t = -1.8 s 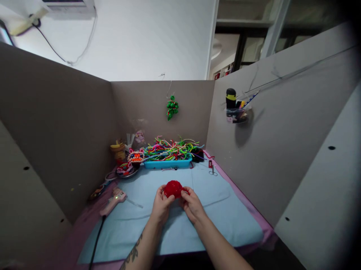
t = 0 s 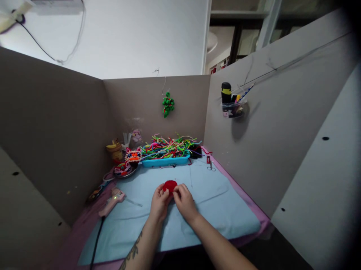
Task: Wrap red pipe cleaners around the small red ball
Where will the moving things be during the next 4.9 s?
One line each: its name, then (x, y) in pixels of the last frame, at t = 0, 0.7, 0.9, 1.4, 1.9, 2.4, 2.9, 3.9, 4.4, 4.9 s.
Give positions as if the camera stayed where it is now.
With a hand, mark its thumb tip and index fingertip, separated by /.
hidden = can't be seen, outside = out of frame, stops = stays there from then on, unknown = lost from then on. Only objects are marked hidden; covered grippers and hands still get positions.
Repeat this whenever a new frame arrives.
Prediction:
left hand: (170, 189)/(166, 186) (170, 192)/(171, 193) (168, 190)/(169, 193) (169, 192)/(169, 188) (168, 193)/(168, 195) (170, 194)/(171, 197) (169, 191)/(168, 194) (172, 193)/(171, 197) stops

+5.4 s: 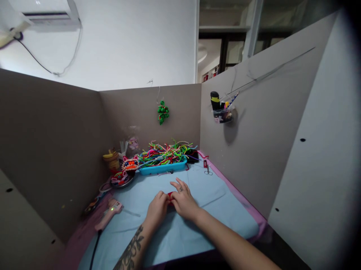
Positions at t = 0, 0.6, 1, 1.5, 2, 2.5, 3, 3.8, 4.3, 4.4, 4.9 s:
left hand: (167, 200)/(170, 202) (169, 203)/(172, 205) (169, 202)/(172, 203) (171, 204)/(173, 203) (171, 192)/(168, 188) (169, 195)/(164, 188) (163, 195)/(160, 188) (165, 197)/(156, 186) (163, 195)/(160, 187) (165, 196)/(162, 187) (165, 198)/(160, 187)
right hand: (174, 199)/(171, 200) (175, 201)/(172, 199) (175, 200)/(172, 200) (176, 202)/(171, 201) (178, 196)/(175, 197) (180, 196)/(177, 193) (177, 201)/(174, 199) (180, 194)/(178, 195) (180, 195)/(181, 196) (179, 195)/(181, 195) (180, 194)/(183, 193)

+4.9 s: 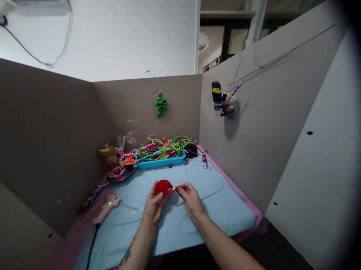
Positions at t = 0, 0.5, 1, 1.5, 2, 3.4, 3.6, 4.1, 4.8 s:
red pipe cleaner ball: (164, 187) (165, 187) (164, 188) (166, 189) (167, 190) (167, 189) (165, 190) (170, 193) (164, 188)
right hand: (178, 189)/(181, 188) (178, 190)/(176, 190) (173, 198)/(170, 198) (178, 191)/(178, 191) (179, 191)/(180, 190) (174, 192)/(179, 195) unknown

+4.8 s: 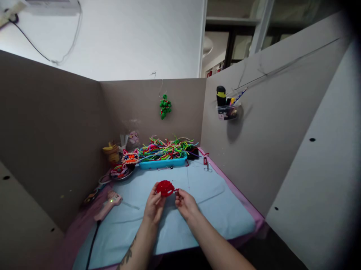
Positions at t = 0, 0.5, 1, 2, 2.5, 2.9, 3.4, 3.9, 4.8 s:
right hand: (176, 190)/(178, 191) (175, 191)/(176, 196) (170, 200)/(169, 204) (173, 198)/(173, 197) (169, 201)/(173, 203) (167, 203)/(170, 206) (168, 197)/(169, 199) (169, 196)/(170, 197) (174, 193)/(178, 193)

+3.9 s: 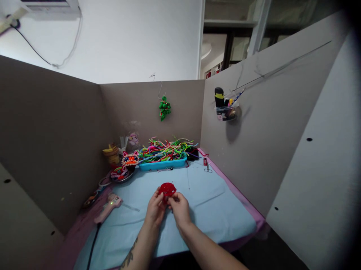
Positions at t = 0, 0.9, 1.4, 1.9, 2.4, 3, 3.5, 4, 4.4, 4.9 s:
left hand: (164, 193)/(162, 187) (167, 194)/(164, 187) (170, 195)/(164, 188) (170, 195)/(164, 188) (165, 191)/(162, 192) (163, 191)/(159, 190) (168, 194)/(159, 185) (167, 193)/(164, 185) (168, 195)/(162, 184) (168, 194)/(152, 182)
right hand: (169, 197)/(170, 198) (174, 194)/(178, 194) (174, 199)/(180, 193) (175, 194)/(177, 196) (177, 191)/(179, 192) (182, 188)/(184, 188) (178, 192)/(181, 192) (181, 187)/(184, 188) (180, 192)/(183, 192) (178, 194)/(180, 194)

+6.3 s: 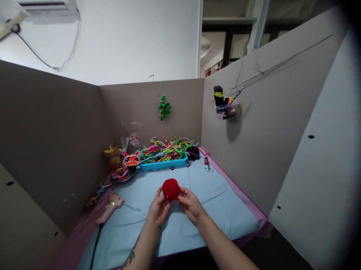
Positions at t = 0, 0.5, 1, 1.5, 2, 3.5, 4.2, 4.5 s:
right hand: (178, 197)/(178, 191) (179, 193)/(184, 194) (177, 196)/(178, 198) (176, 195)/(178, 197) (169, 195)/(170, 195) (172, 195)/(172, 195) (171, 195)/(171, 195) (174, 195)/(175, 196)

